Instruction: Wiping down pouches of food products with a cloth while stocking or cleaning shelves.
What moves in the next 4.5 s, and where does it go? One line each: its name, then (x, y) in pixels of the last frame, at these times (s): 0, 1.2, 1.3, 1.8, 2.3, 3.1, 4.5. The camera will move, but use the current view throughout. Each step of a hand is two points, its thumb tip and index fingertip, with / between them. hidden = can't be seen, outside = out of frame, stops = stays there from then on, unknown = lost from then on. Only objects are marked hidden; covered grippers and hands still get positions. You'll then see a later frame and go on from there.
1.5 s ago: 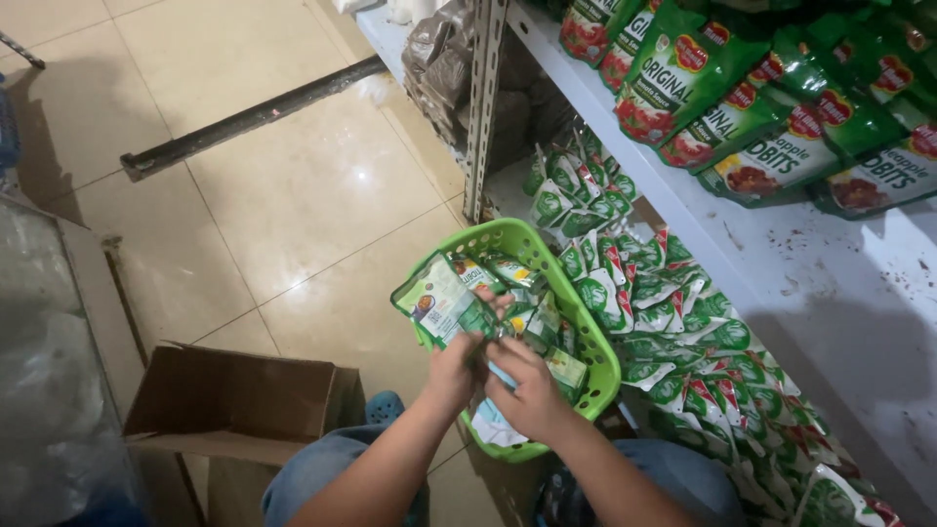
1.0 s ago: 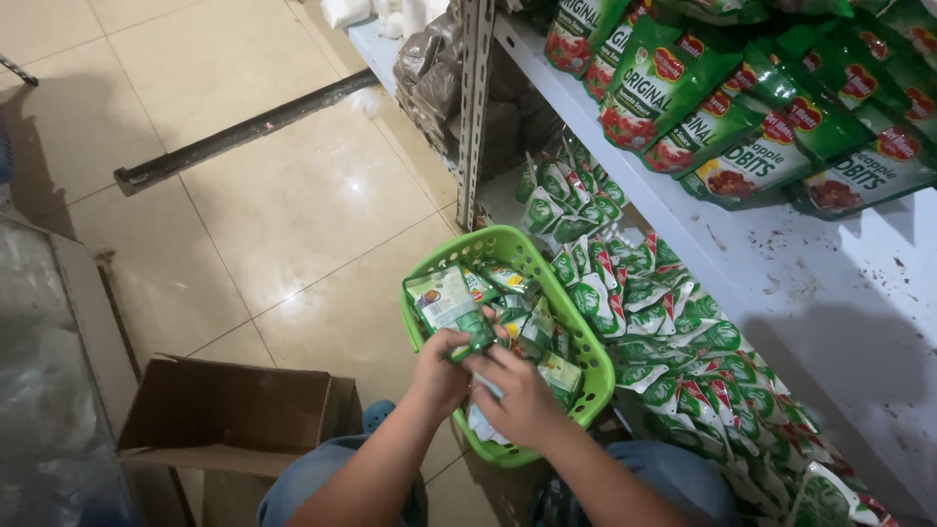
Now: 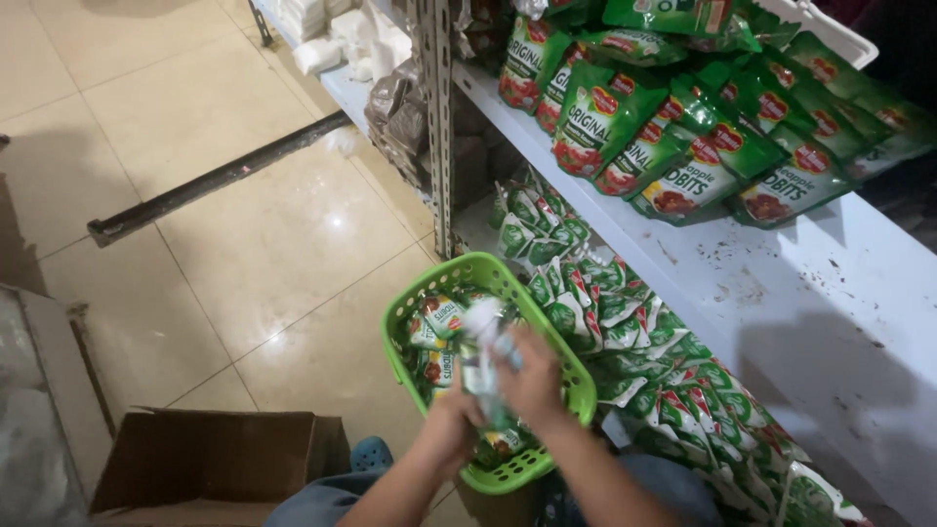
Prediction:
green Original tomato sauce pouch: (474, 373) (456, 345) (453, 353) (484, 345) (499, 368) (459, 345) (614, 347)
white, light blue and black cloth: (489, 331) (507, 334) (496, 349) (518, 334) (498, 314) (483, 336) (550, 410)
left hand: (480, 415)/(481, 358) (443, 357)/(440, 332) (447, 360)/(432, 331) (479, 367)/(461, 318) (505, 423)/(492, 331) (456, 385)/(446, 329) (536, 417)/(537, 396)
right hand: (492, 349)/(502, 334) (503, 346)/(505, 328) (499, 358)/(493, 342) (518, 360)/(497, 342) (535, 341)/(486, 332) (468, 382)/(464, 360) (640, 358)/(637, 356)

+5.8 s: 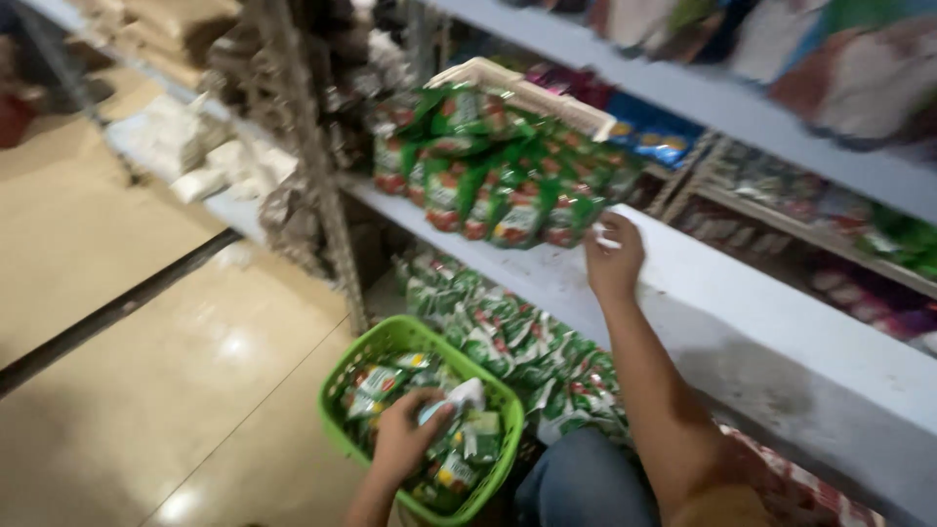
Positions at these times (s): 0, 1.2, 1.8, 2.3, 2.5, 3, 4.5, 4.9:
white, light blue and black cloth: (451, 404) (463, 373) (465, 367) (401, 415) (451, 365) (444, 371) (401, 419) (417, 408)
green pineapple tidbits pouch: hidden hidden (413, 387) (446, 379) (435, 390) (433, 399) (381, 394) (395, 427)
left hand: (445, 409)/(439, 401) (418, 502)/(410, 487) (427, 421)/(413, 388) (459, 456)/(460, 422) (444, 435)/(432, 408) (452, 442)/(413, 386) (379, 458)/(362, 404) (416, 464)/(413, 408)
right hand: (584, 236)/(594, 223) (464, 361)/(475, 347) (468, 343)/(477, 334) (454, 363)/(423, 379) (448, 365)/(418, 382) (428, 382)/(417, 385) (425, 396)/(424, 371) (430, 383)/(421, 356)

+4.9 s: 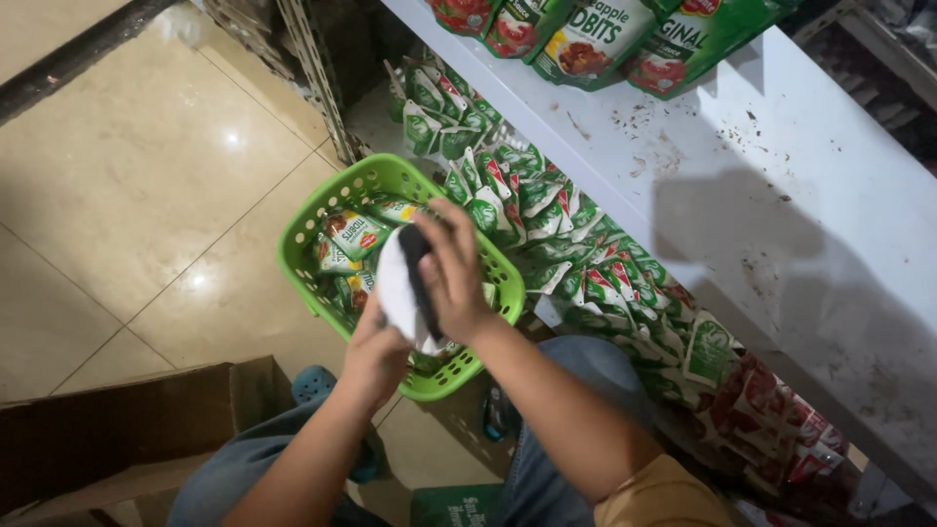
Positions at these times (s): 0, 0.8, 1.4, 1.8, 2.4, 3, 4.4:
white, light blue and black cloth: (408, 287) (441, 267) (444, 266) (415, 253) (379, 291) (395, 282) (447, 282)
green pineapple tidbits pouch: (384, 293) (483, 294) (421, 282) (396, 282) hidden hidden (392, 269)
left hand: (407, 337)/(406, 272) (493, 361)/(473, 287) (449, 320)/(407, 255) (419, 306)/(413, 274) (322, 287)/(363, 260) (337, 305)/(383, 261) (370, 298)/(345, 237)
right hand: (427, 259)/(417, 218) (427, 235)/(404, 213) (440, 240)/(432, 213) (418, 227)/(444, 197) (350, 337)/(344, 262) (384, 258)/(379, 209) (451, 242)/(411, 235)

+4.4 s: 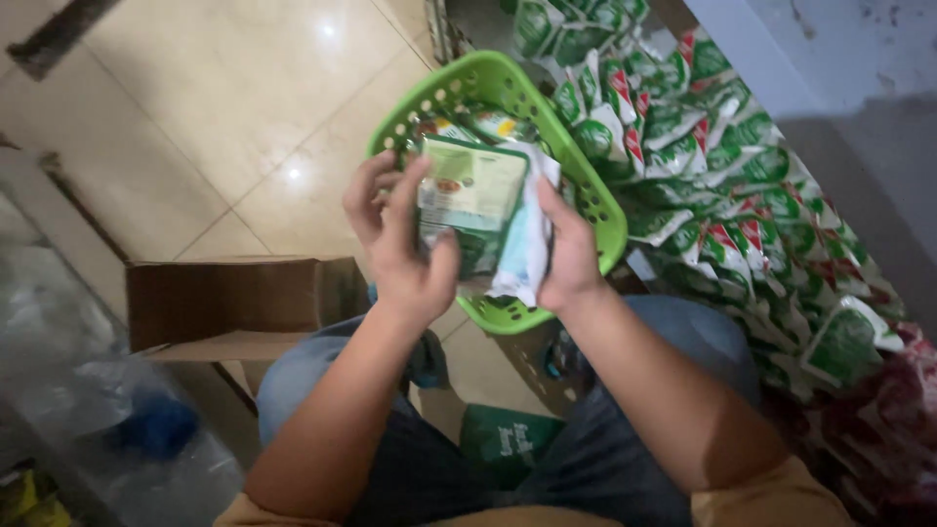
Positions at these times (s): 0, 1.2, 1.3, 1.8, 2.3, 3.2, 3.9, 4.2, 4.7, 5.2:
white, light blue and black cloth: (527, 227) (445, 224) (444, 202) (438, 220) (426, 259) (444, 228) (471, 226) (466, 217) (497, 207) (473, 246)
green pineapple tidbits pouch: (468, 205) (448, 257) (447, 261) (433, 264) (402, 182) (425, 242) (450, 182) (439, 182) (474, 268) (434, 268)
left hand: (441, 236)/(424, 161) (397, 185)/(461, 179) (405, 187)/(465, 174) (404, 188)/(460, 178) (377, 184)/(432, 184) (406, 198)/(459, 178) (421, 181)/(466, 171) (422, 206)/(430, 160) (445, 206)/(492, 190) (425, 212)/(480, 201)
right hand: (540, 180)/(492, 165) (439, 291)/(411, 230) (442, 260)/(418, 211) (444, 244)/(428, 171) (427, 298)/(401, 219) (434, 228)/(439, 162) (466, 186)/(466, 210) (461, 213)/(478, 223) (501, 193)/(496, 183) (465, 230)/(465, 220)

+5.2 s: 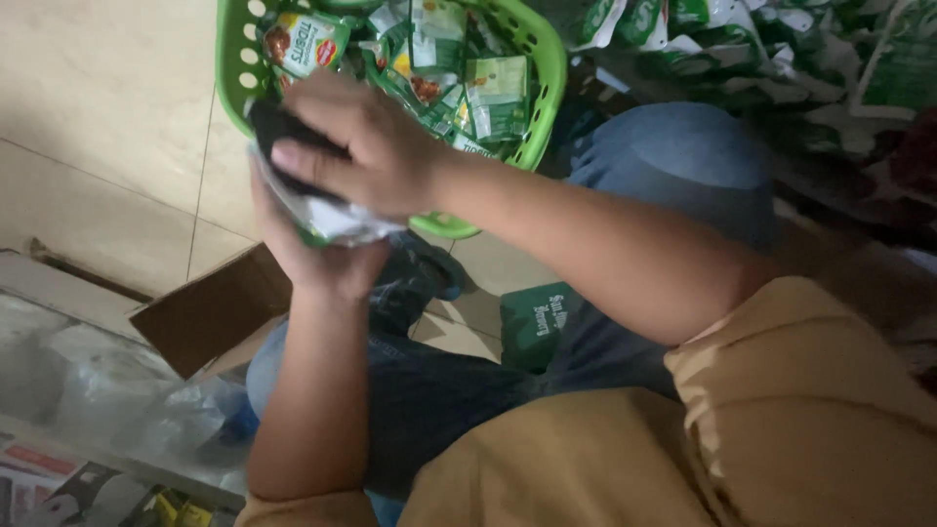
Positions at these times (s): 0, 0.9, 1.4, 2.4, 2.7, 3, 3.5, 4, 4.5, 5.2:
white, light blue and black cloth: (315, 173) (337, 106) (396, 141) (373, 156) (370, 158) (397, 115) (398, 131) (386, 174) (396, 106) (366, 113)
green pineapple tidbits pouch: (300, 217) (366, 199) (363, 185) (221, 185) (216, 174) (343, 167) (318, 158) (227, 151) (249, 161) (270, 172)
left hand: (248, 159)/(304, 111) (305, 162)/(355, 119) (347, 181)/(318, 114) (227, 209)/(169, 146) (189, 182)/(167, 139) (296, 185)/(284, 153) (256, 175)/(253, 151) (198, 162)/(186, 128) (223, 167)/(189, 129) (270, 178)/(242, 140)
right hand: (280, 162)/(295, 146) (320, 112)/(324, 48) (395, 122)/(364, 101) (348, 155)/(342, 137) (341, 151)/(338, 133) (373, 71)/(358, 105) (374, 77)/(346, 108) (349, 126)/(333, 118) (394, 56)/(361, 60) (355, 72)/(341, 63)

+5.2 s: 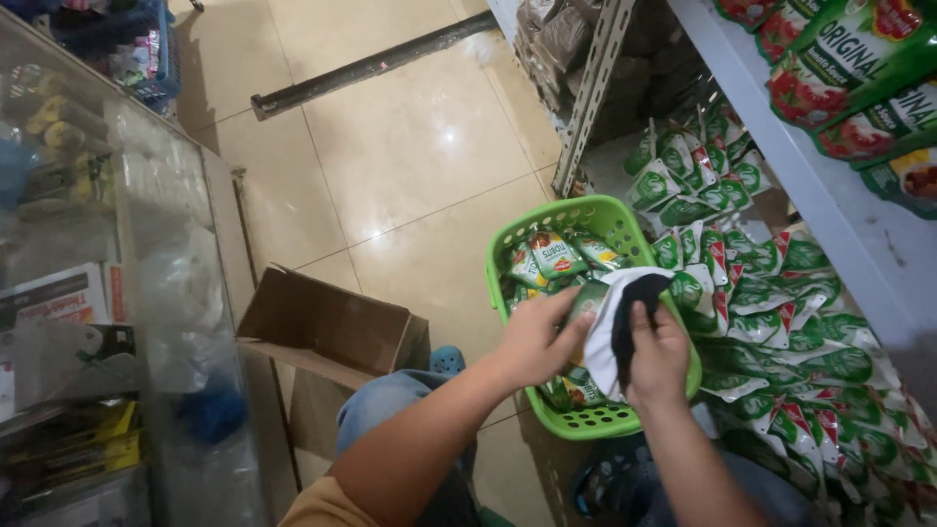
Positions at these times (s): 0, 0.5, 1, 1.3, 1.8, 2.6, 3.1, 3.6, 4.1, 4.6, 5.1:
white, light blue and black cloth: (622, 325) (582, 353) (613, 324) (598, 348) (627, 318) (616, 320) (572, 341) (616, 336) (582, 355) (592, 369) (601, 371)
green pineapple tidbits pouch: (587, 315) (573, 295) (575, 309) (568, 344) (551, 291) (597, 296) (550, 330) (563, 309) (535, 278) (543, 286) (535, 290)
left hand: (590, 318)/(586, 291) (562, 284)/(563, 263) (579, 310)/(575, 306) (572, 344)/(580, 325) (538, 274)/(533, 243) (591, 324)/(592, 286) (549, 318)/(577, 317) (531, 298)/(569, 282) (550, 277)/(577, 264) (587, 309)/(598, 303) (578, 309)/(592, 285)
right hand: (640, 306)/(633, 295) (597, 332)/(593, 324) (632, 306)/(631, 291) (592, 337)/(602, 305) (642, 297)/(642, 286) (615, 311)/(616, 299) (583, 321)/(591, 299) (645, 313)/(634, 298) (586, 333)/(597, 310) (605, 334)/(610, 319) (608, 331)/(600, 317)

